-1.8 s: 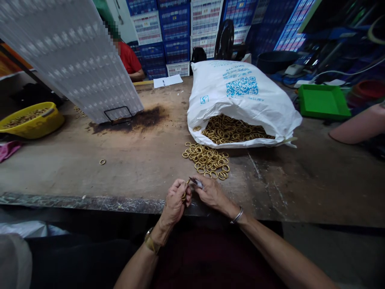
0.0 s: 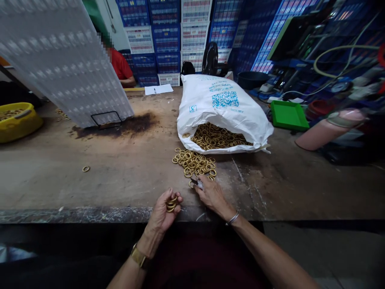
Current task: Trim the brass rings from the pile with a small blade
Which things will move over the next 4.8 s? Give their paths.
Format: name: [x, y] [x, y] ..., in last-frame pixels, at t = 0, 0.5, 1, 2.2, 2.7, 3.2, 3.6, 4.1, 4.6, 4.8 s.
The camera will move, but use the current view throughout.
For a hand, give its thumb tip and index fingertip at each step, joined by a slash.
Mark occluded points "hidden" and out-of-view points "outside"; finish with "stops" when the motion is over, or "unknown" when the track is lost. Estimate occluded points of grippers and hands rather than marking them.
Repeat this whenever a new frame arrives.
small blade with grey handle: [197, 183] [196, 183] [196, 183] [188, 192] [189, 175] [188, 176] [194, 178] [194, 182] [196, 178] [190, 191]
bunch of brass rings: [171, 205] hidden hidden hidden [175, 208] [173, 202] [175, 203] [178, 203] stops
brass ring: [192, 185] [190, 187] [186, 191] [182, 192] hidden hidden hidden hidden hidden hidden
left hand: [173, 189]/[171, 196] [185, 188]/[182, 187] [186, 188]/[185, 193] [183, 189]/[183, 195] [177, 189]/[178, 196] [175, 186]/[175, 194] [185, 191]/[189, 184] [185, 190]/[187, 191] [185, 189]/[184, 192] [184, 188]/[183, 192]
right hand: [196, 186]/[196, 182] [195, 186]/[195, 186] [190, 185]/[191, 188] [190, 195]/[188, 195] [191, 179]/[190, 175] [191, 178]/[190, 175] [189, 185]/[191, 185] [186, 184]/[189, 186] [189, 183]/[190, 188] [191, 192]/[192, 195]

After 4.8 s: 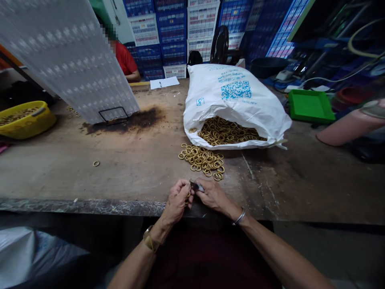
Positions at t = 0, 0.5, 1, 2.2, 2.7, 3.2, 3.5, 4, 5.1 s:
small blade with grey handle: [197, 187] [197, 188] [210, 172] [203, 180] [204, 179] [196, 189] [199, 178] [193, 173] [209, 170]
left hand: [191, 184]/[190, 188] [191, 186]/[190, 191] [187, 187]/[188, 194] [192, 185]/[193, 190] [191, 186]/[192, 190] [191, 186]/[191, 193] [190, 187]/[191, 194] [185, 187]/[186, 184] [194, 180]/[193, 178]
right hand: [198, 188]/[198, 191] [198, 191]/[196, 193] [209, 174]/[212, 172] [195, 181]/[197, 187] [197, 182]/[197, 186] [199, 191]/[196, 191] [201, 180]/[199, 177] [199, 176]/[196, 174] [198, 173]/[199, 176]

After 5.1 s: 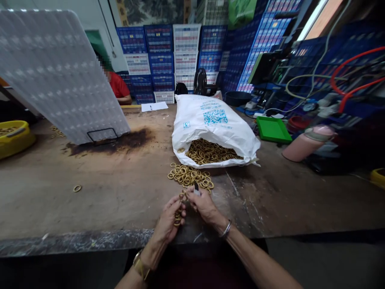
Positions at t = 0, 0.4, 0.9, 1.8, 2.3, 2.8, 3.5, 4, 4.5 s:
small blade with grey handle: [197, 189] [196, 191] [198, 190] [193, 193] [191, 196] [184, 206] [183, 193] [181, 194] [186, 198]
bunch of brass rings: [177, 218] [170, 206] hidden hidden [175, 223] [175, 221] [171, 222] [168, 219] [174, 213]
brass ring: [183, 197] [180, 198] [175, 195] [178, 194] [178, 194] [178, 194] [178, 194] hidden hidden
brass ring: hidden hidden [187, 194] [183, 199] [182, 202] [177, 204] hidden hidden hidden
left hand: [183, 201]/[182, 198] [180, 199]/[179, 206] [178, 194]/[178, 196] [183, 200]/[183, 204] [180, 202]/[180, 208] [177, 201]/[178, 206] [171, 205]/[173, 212] [171, 204]/[172, 207] [175, 198]/[177, 203]
right hand: [187, 193]/[188, 196] [186, 194]/[186, 195] [190, 192]/[190, 194] [184, 195]/[185, 199] [183, 199]/[182, 200] [186, 210]/[182, 211] [184, 197]/[183, 192] [184, 198]/[182, 191] [181, 201]/[183, 201]

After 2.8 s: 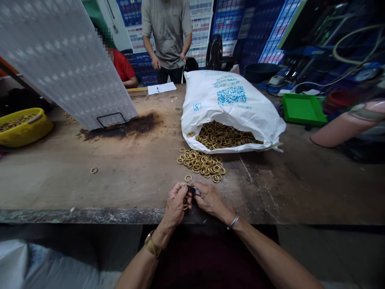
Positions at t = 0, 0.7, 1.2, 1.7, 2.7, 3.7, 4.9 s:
small blade with grey handle: [194, 190] [193, 178] [190, 179] [196, 182] [199, 179] [196, 191] [197, 167]
bunch of brass rings: [185, 204] [181, 204] [178, 201] [184, 196] [188, 202] [188, 205] hidden
brass ring: [188, 178] [188, 178] hidden hidden [190, 187] [192, 188] hidden
left hand: [188, 186]/[188, 190] [181, 189]/[184, 195] [181, 188]/[182, 191] [185, 183]/[187, 187] [190, 184]/[190, 189] [191, 187]/[191, 193] [187, 241]/[182, 248]
right hand: [197, 194]/[192, 195] [194, 182]/[193, 177] [193, 182]/[192, 176] [191, 185]/[193, 185] [192, 181]/[194, 184] [198, 195]/[196, 196] [200, 169]/[199, 165]

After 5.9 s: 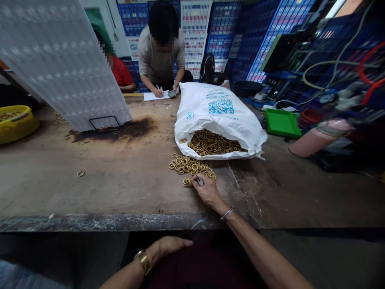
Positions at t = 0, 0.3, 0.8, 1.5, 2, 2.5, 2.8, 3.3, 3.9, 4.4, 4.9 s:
small blade with grey handle: [199, 181] [197, 182] [199, 186] [198, 185] [198, 185] [197, 184] [199, 185] [185, 187] [192, 186] [197, 185] [195, 189]
right hand: [194, 181]/[193, 181] [193, 182]/[193, 183] [191, 188]/[190, 187] [190, 188]/[189, 185] [190, 188]/[190, 187] [190, 188]/[190, 186] [191, 186]/[191, 185] [183, 191]/[184, 186] [188, 188]/[188, 187] [189, 196]/[189, 194] [187, 191]/[189, 195]

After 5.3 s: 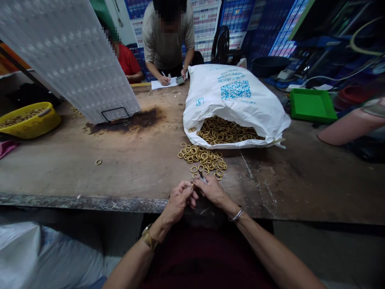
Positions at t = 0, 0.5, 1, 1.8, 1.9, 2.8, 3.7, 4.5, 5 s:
small blade with grey handle: [203, 177] [196, 188] [201, 178] [201, 179] [199, 180] [199, 179] [194, 185] [193, 170] [196, 178]
brass ring: [192, 185] [190, 186] [192, 193] [182, 197] hidden hidden hidden [176, 195] hidden
brass ring: [196, 176] [196, 176] [196, 176] [195, 181] [193, 182] [191, 187] [188, 186] [176, 192] hidden
brass ring: [194, 169] [194, 169] [194, 169] [194, 169] [194, 169] [194, 169] [194, 169] [192, 176] [191, 181]
left hand: [193, 186]/[192, 190] [192, 186]/[191, 191] [192, 193]/[194, 199] [188, 181]/[187, 186] [190, 182]/[189, 185] [189, 185]/[190, 189] [187, 187]/[189, 193] [176, 181]/[177, 187] [191, 178]/[190, 182]
right hand: [195, 179]/[196, 183] [198, 191]/[195, 192] [202, 180]/[199, 179] [195, 180]/[196, 179] [194, 181]/[194, 181] [192, 180]/[194, 184] [197, 188]/[194, 189] [195, 174]/[197, 169] [193, 181]/[195, 181]

